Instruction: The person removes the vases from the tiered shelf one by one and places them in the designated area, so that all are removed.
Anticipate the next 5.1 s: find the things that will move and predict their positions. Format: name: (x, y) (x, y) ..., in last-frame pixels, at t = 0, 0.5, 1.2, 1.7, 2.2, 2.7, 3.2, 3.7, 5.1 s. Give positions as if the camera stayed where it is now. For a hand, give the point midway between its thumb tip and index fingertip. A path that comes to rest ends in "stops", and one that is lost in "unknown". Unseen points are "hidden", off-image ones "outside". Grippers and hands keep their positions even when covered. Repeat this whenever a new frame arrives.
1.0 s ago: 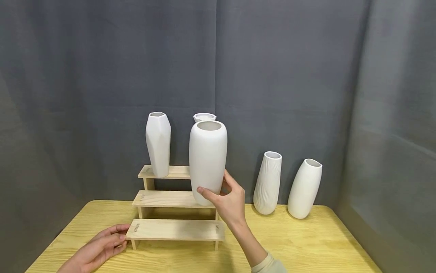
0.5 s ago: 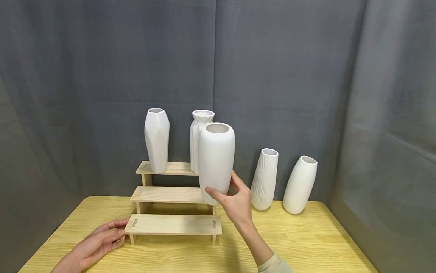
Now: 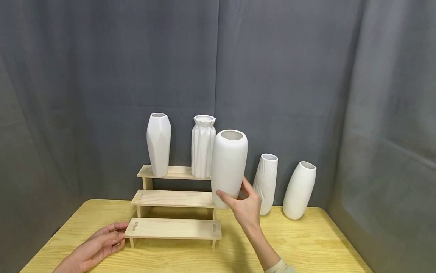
smooth rounded white vase: (228, 168) (240, 168) (243, 175) (242, 179) (240, 180) (239, 182) stops
right hand: (227, 179) (238, 178) (241, 183) (239, 186) (239, 188) (237, 189) (237, 190) (238, 192) (243, 176)

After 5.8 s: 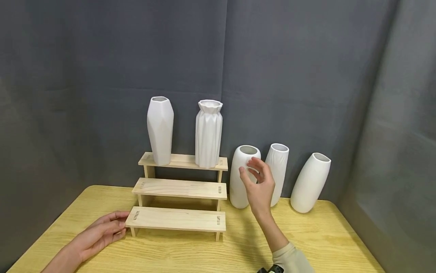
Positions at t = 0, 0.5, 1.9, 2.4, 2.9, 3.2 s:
right hand: (246, 162) (236, 156) (211, 139) (207, 139) stops

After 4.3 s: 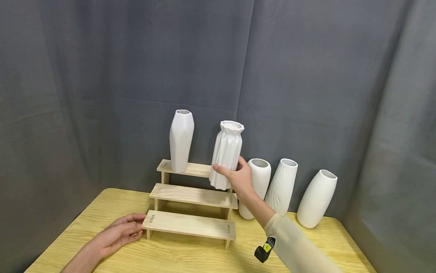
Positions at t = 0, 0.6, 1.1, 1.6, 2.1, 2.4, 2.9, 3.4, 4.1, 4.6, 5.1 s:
ribbed white vase with ruffled rim: hidden (234, 164) (243, 176) (253, 190) (267, 197) (273, 201) (282, 205) (284, 207) (291, 210) (291, 210) (288, 207)

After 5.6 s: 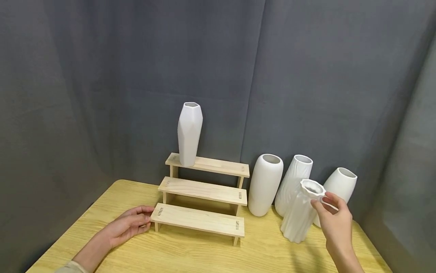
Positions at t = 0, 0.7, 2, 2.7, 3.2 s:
right hand: (315, 193) (296, 182) (215, 161) (202, 147) (193, 143)

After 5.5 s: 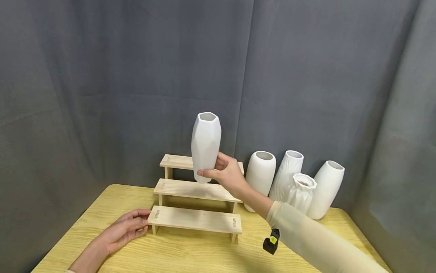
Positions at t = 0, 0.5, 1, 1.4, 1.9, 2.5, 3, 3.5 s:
faceted white vase: hidden (229, 166) (260, 186) (267, 190) (267, 198) stops

